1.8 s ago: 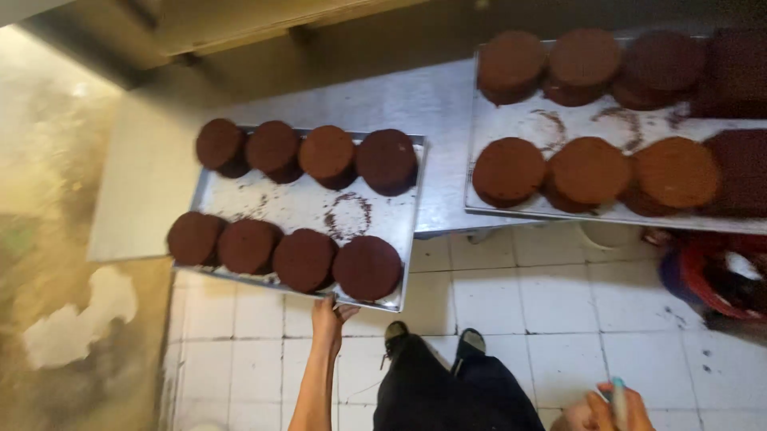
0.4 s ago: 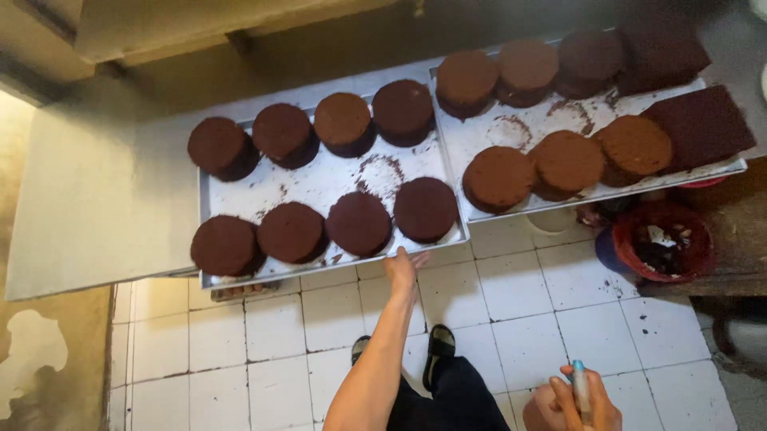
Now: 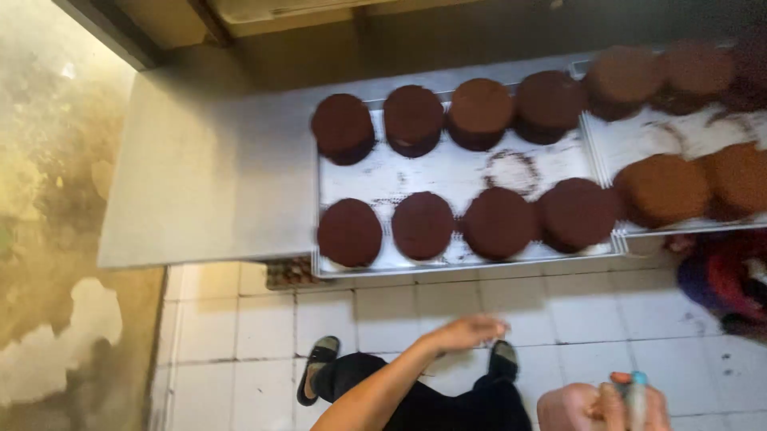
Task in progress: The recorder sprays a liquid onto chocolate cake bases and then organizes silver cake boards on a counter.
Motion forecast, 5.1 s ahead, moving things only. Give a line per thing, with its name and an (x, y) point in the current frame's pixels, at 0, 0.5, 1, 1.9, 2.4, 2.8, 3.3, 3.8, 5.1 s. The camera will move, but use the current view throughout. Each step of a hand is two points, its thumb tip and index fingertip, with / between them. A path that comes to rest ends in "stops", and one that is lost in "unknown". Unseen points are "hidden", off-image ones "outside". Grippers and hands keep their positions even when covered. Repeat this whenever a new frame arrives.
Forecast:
pink spray bottle with teal nozzle: (582, 409) (316, 388) (263, 399) (237, 399) (234, 404) (235, 410) (240, 413) (238, 393) (253, 384)
left hand: (498, 324)/(505, 322) (318, 362)/(344, 383) (279, 368)/(301, 394) (259, 363)/(292, 387) (261, 366)/(291, 392) (260, 369)/(290, 397) (270, 374)/(295, 402) (267, 358)/(295, 384) (277, 348)/(305, 374)
right hand: (604, 384)/(614, 381) (323, 326)/(339, 316) (258, 340)/(265, 345) (217, 334)/(228, 340) (215, 339)/(229, 343) (232, 348)/(242, 354) (230, 353)/(240, 356) (214, 328)/(228, 331) (241, 322)/(251, 324)

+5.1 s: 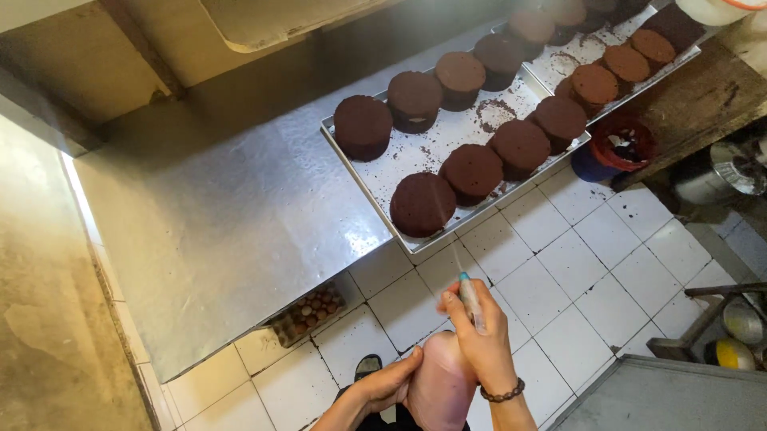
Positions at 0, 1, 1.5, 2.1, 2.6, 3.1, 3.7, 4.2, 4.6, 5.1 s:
pink spray bottle with teal nozzle: (443, 372) (432, 389) (430, 379) (442, 342) (480, 319) (487, 322) (488, 327) (491, 317) (487, 313) (482, 306)
left hand: (415, 348)/(439, 362) (402, 374)/(431, 387) (400, 398)/(420, 399) (463, 307)/(448, 277) (490, 236)/(477, 256) (476, 245)/(469, 263) (481, 243)/(477, 265) (479, 232)/(481, 261) (482, 226)/(474, 244) (472, 218)/(468, 243)
right hand: (446, 297)/(449, 297) (417, 325)/(426, 319) (439, 332)/(447, 330) (462, 331)/(434, 329) (492, 293)/(457, 303) (489, 293)/(454, 308) (491, 295)/(456, 310) (496, 285)/(459, 301) (487, 282)/(451, 298) (484, 273)/(446, 289)

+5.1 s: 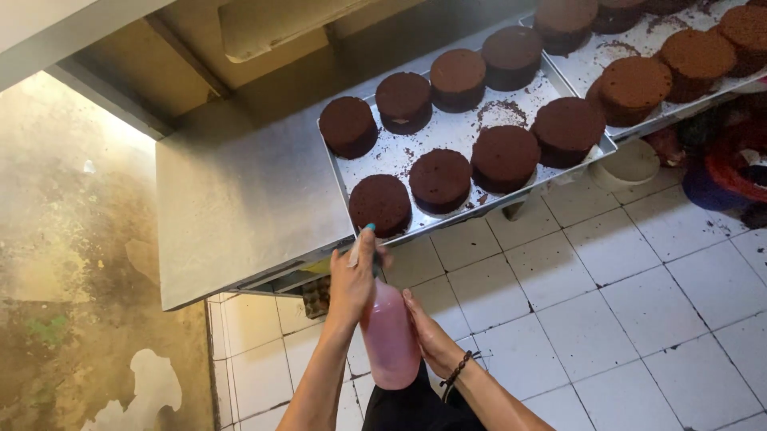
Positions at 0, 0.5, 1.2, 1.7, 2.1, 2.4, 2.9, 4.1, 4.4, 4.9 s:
pink spray bottle with teal nozzle: (387, 324) (402, 327) (399, 320) (388, 319) (393, 322) (407, 323) (426, 316) (420, 311) (418, 307) (423, 303)
left hand: (369, 234)/(385, 258) (394, 234)/(405, 265) (387, 230)/(402, 251) (370, 229)/(387, 251) (383, 232)/(396, 256) (403, 229)/(413, 257) (430, 228)/(441, 246) (425, 220)/(433, 246) (419, 217)/(430, 243) (429, 212)/(433, 244)
right hand: (407, 292)/(386, 299) (426, 296)/(402, 302) (420, 290)/(399, 297) (408, 288)/(386, 295) (415, 289)/(392, 297) (431, 291)/(407, 296) (452, 290)/(428, 288) (445, 282)/(418, 283) (441, 277)/(416, 280) (448, 274)/(423, 275)

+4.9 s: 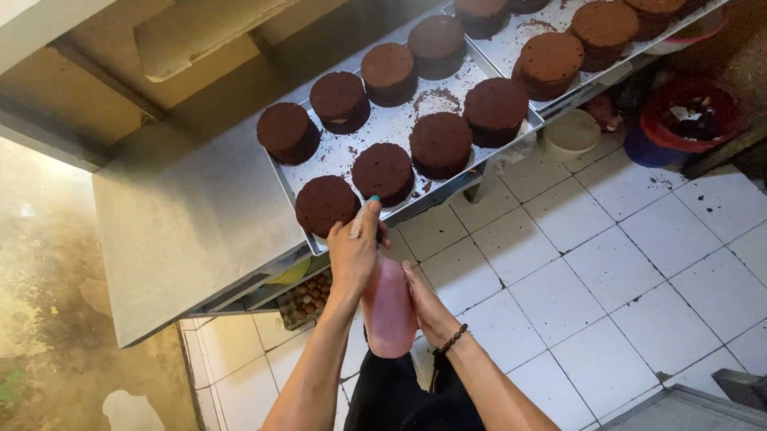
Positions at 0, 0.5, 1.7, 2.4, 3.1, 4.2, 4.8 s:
pink spray bottle with teal nozzle: (386, 296) (393, 302) (387, 289) (380, 290) (386, 300) (466, 289) (487, 272)
left hand: (375, 204)/(387, 236) (392, 208)/(401, 237) (381, 193)/(395, 215) (370, 191)/(381, 220) (379, 200)/(388, 235) (449, 290)/(464, 285) (474, 280)/(488, 274)
right hand: (406, 263)/(386, 269) (415, 268)/(395, 273) (411, 258)/(387, 263) (401, 255)/(381, 262) (408, 266)/(386, 271) (451, 224)/(464, 203) (483, 201)/(488, 203)

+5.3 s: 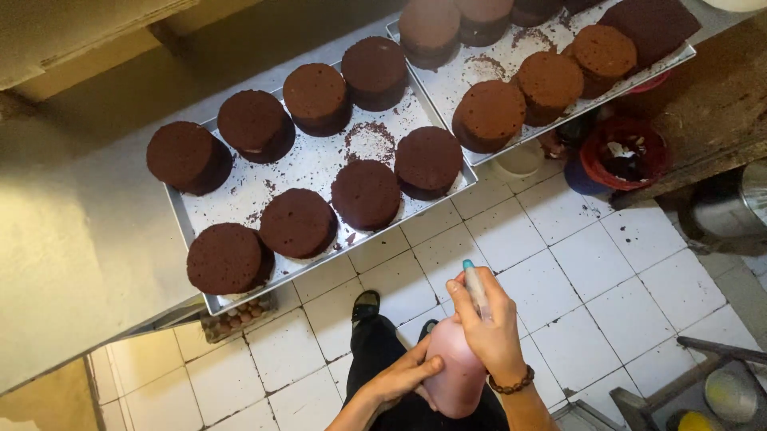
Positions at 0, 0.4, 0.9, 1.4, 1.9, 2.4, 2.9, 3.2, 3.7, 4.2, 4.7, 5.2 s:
pink spray bottle with teal nozzle: (454, 357) (467, 358) (468, 354) (452, 354) (445, 342) (459, 342) (478, 342) (471, 343) (474, 362) (556, 335) (577, 316) (585, 312)
left hand: (438, 358)/(447, 330) (448, 359)/(459, 333) (450, 354)/(459, 329) (432, 354)/(446, 330) (428, 345)/(442, 325) (444, 343)/(454, 326) (462, 340)/(469, 318) (455, 346)/(462, 322) (459, 366)/(466, 332) (535, 343)/(525, 314) (558, 326)/(546, 303) (568, 319)/(551, 296)
right hand: (451, 281)/(455, 281) (462, 285)/(469, 280) (465, 280)/(469, 280) (435, 282)/(443, 279) (428, 272)/(435, 267) (454, 270)/(460, 263) (476, 269)/(481, 270) (462, 272)/(468, 271) (460, 293)/(467, 289) (545, 264)/(547, 257) (568, 250)/(569, 249) (579, 245)/(579, 242)

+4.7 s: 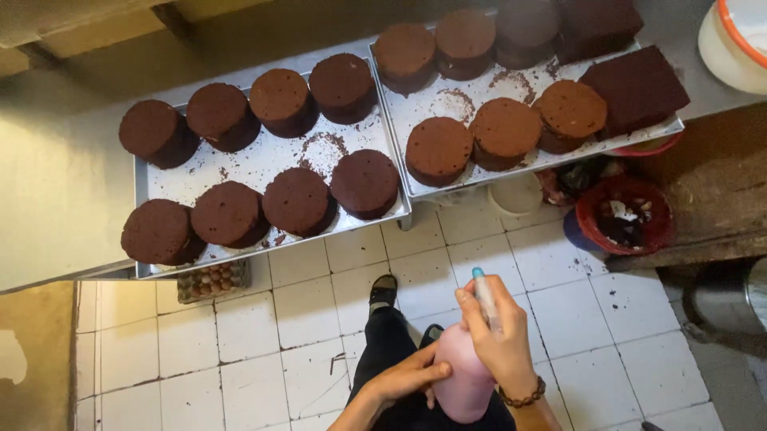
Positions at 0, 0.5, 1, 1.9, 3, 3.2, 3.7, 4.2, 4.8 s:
pink spray bottle with teal nozzle: (464, 363) (471, 361) (472, 346) (472, 311) (457, 330) (455, 336) (454, 351) (465, 351) (459, 367)
left hand: (447, 368)/(461, 344) (456, 363)/(466, 338) (456, 346)/(465, 331) (454, 308)/(468, 296) (439, 327)/(456, 312) (436, 335)/(450, 316) (436, 351)/(451, 333) (446, 350)/(458, 328) (440, 370)/(455, 349)
right hand: (459, 294)/(465, 294) (471, 292)/(475, 289) (475, 272)/(481, 272) (470, 229)/(475, 232) (446, 249)/(453, 249) (442, 258)/(448, 261) (442, 277)/(448, 272) (464, 275)/(470, 276) (448, 297)/(454, 291)

